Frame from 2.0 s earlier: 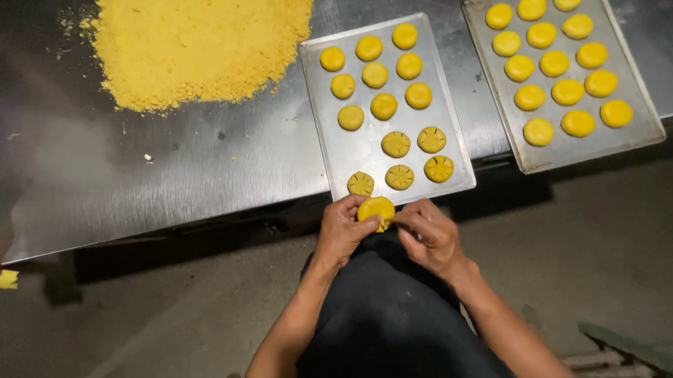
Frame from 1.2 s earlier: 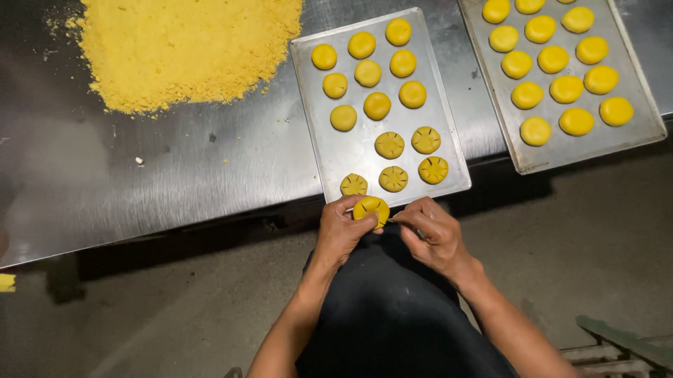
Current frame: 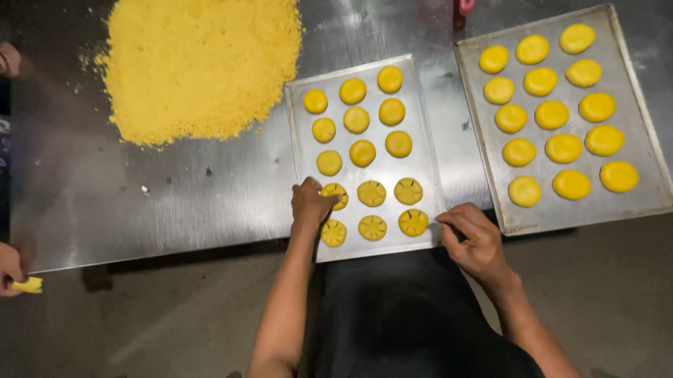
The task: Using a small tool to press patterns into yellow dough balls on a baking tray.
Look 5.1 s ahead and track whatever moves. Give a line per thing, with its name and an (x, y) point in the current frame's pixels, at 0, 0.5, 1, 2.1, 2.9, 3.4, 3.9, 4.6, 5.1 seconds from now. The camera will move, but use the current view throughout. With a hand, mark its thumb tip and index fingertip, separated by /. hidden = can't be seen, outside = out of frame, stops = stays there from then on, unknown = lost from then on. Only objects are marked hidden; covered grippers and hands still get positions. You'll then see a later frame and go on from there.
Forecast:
small thin metal tool: (435, 220) (470, 198) (440, 210) (386, 271) (374, 295) (380, 297) (392, 292) (457, 247) (492, 212)
yellow dough ball: (399, 144) (392, 147) (406, 197) (368, 268) (361, 288) (354, 296) (363, 290) (381, 216) (398, 159)
left hand: (341, 199)/(318, 190) (391, 145)/(376, 142) (405, 199)/(394, 179) (377, 269)/(375, 249) (369, 290)/(373, 273) (364, 290)/(369, 273) (375, 285)/(380, 271) (393, 222)/(387, 197) (394, 162)/(384, 150)
right hand: (444, 226)/(440, 217) (478, 198)/(474, 191) (451, 209)/(446, 202) (397, 281)/(390, 271) (388, 307)/(381, 299) (392, 305)/(384, 297) (405, 302)/(399, 292) (463, 255)/(461, 246) (499, 216)/(499, 207)

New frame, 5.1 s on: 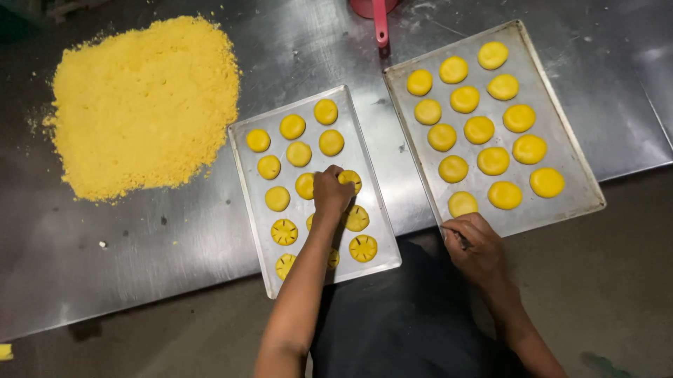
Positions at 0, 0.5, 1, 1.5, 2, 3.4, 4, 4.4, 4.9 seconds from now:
small thin metal tool: (442, 227) (427, 209) (365, 221) (340, 244) (323, 268) (325, 292) (328, 292) (351, 264) (399, 240)
yellow dough ball: (306, 186) (308, 187) (324, 225) (304, 252) (296, 273) (276, 303) (272, 310) (281, 287) (318, 180)
left hand: (351, 182)/(341, 171) (313, 186)/(294, 182) (336, 225)/(323, 206) (325, 248)/(321, 229) (317, 262)/(319, 245) (304, 284)/(309, 270) (304, 288)/(306, 277) (308, 266)/(311, 254) (322, 174)/(315, 165)
right hand: (449, 230)/(447, 221) (434, 211)/(432, 203) (377, 224)/(367, 218) (354, 248)/(343, 241) (339, 271)/(328, 264) (334, 296)/(325, 288) (337, 296)/(329, 290) (355, 272)/(349, 265) (406, 244)/(401, 235)

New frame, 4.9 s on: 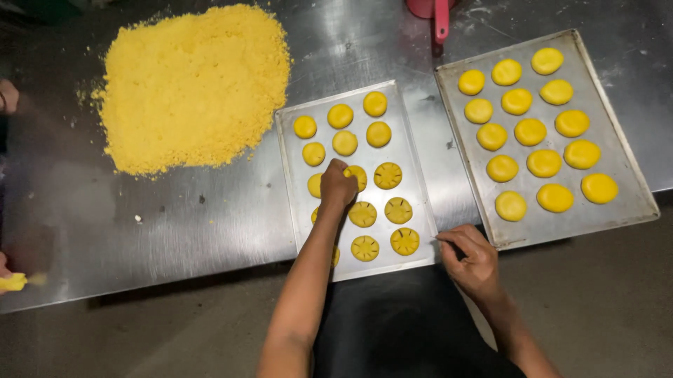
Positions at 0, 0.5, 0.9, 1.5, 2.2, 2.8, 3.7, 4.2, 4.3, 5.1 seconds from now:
small thin metal tool: (435, 239) (456, 203) (399, 222) (366, 261) (342, 296) (340, 306) (341, 307) (370, 288) (392, 283) (472, 243)
yellow dough ball: (317, 185) (311, 185) (343, 210) (330, 269) (308, 304) (316, 304) (316, 305) (318, 295) (312, 243) (305, 216)
left hand: (352, 176)/(345, 167) (314, 185)/(290, 183) (348, 214)/(337, 191) (343, 262)/(337, 245) (328, 292)/(331, 277) (335, 297)/(340, 280) (334, 291)/(338, 274) (332, 285)/(337, 264) (325, 242)/(320, 222) (327, 171)/(307, 153)
right hand: (442, 244)/(439, 235) (465, 207)/(461, 199) (407, 225)/(402, 219) (375, 266)/(366, 260) (353, 305)/(344, 296) (355, 310)/(347, 303) (355, 312)/(347, 305) (376, 294)/(371, 287) (398, 295)/(395, 287) (475, 248)/(476, 240)

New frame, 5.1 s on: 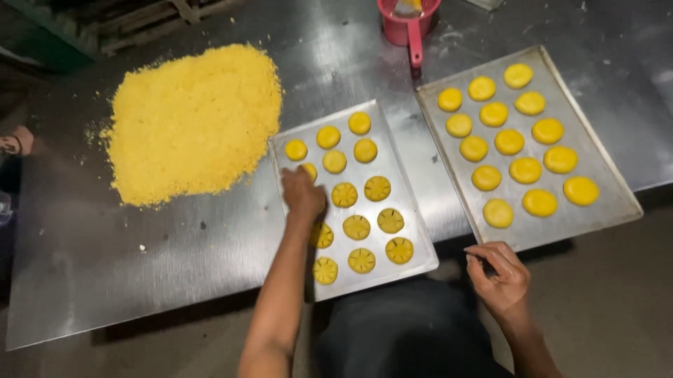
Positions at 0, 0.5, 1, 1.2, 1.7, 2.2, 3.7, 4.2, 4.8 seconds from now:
small thin metal tool: (465, 251) (463, 223) (380, 231) (383, 251) (370, 290) (371, 311) (365, 324) (376, 322) (364, 320)
yellow dough ball: (314, 214) (313, 194) stops
yellow dough ball: (365, 150) (372, 146) (348, 241) (349, 262) (344, 291) (337, 316) (341, 323) (342, 327) (339, 322)
left hand: (323, 186)/(303, 169) (380, 148)/(370, 146) (355, 235)/(344, 221) (356, 252)/(348, 235) (359, 279)/(352, 261) (356, 307)/(356, 287) (359, 320)/(364, 304) (357, 315)/(364, 301) (355, 313)/(363, 297)
right hand: (469, 256)/(468, 248) (470, 227)/(470, 218) (392, 235)/(384, 227) (392, 253)/(384, 245) (375, 293)/(372, 284) (386, 318)/(377, 310) (379, 332)/(370, 323) (390, 330)/(382, 321) (379, 328)/(370, 319)

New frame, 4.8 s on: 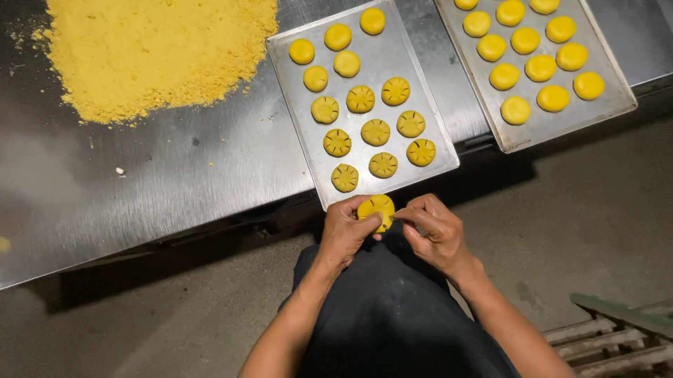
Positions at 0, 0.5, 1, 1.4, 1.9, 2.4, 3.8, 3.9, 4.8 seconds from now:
small thin metal tool: (393, 216) (408, 200) (483, 152) (536, 117) (502, 105) (445, 156) (443, 214) (442, 211) (442, 206)
yellow dough ball: (375, 213) (381, 205) (395, 54) (390, 47) stops
yellow dough ball: (346, 64) (346, 64) (346, 64) (345, 60) (355, 62) (421, 153) (415, 210) (415, 203) (415, 201)
left hand: (381, 214)/(386, 201) (384, 208)/(389, 199) (390, 60)/(378, 49) (376, 66)/(361, 56) (353, 74)/(344, 71) (416, 157)/(410, 144) (412, 212)/(409, 198) (413, 214)/(412, 199) (413, 203)/(413, 192)
right hand: (407, 223)/(401, 213) (420, 207)/(415, 197) (488, 157)/(489, 149) (540, 124)/(543, 112) (507, 111)/(508, 99) (459, 164)/(453, 151) (458, 221)/(452, 211) (456, 218)/(452, 208) (455, 212)/(453, 202)

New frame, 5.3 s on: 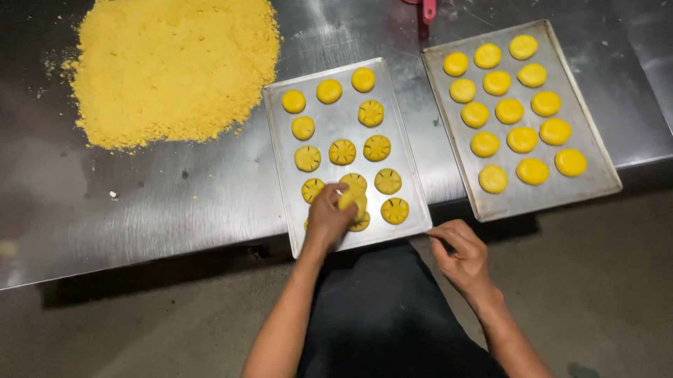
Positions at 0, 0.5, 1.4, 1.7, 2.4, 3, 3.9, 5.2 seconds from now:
small thin metal tool: (426, 234) (457, 184) (388, 195) (347, 226) (342, 262) (331, 269) (346, 271) (457, 191)
yellow dough ball: (351, 202) (336, 134) (343, 121) stops
yellow dough ball: (303, 128) (303, 128) (338, 171) (331, 223) (309, 258) (315, 266) (321, 266) (308, 135)
left hand: (355, 208)/(350, 191) (340, 134)/(331, 126) (341, 172)/(337, 156) (338, 224)/(338, 208) (315, 262)/(318, 238) (319, 271)/(325, 254) (325, 267)/(333, 253) (312, 135)/(299, 127)
right hand: (435, 239)/(431, 231) (461, 188)/(461, 180) (397, 201)/(393, 193) (360, 234)/(351, 223) (356, 270)/(348, 262) (345, 278)/(335, 268) (361, 278)/(353, 269) (462, 197)/(462, 188)

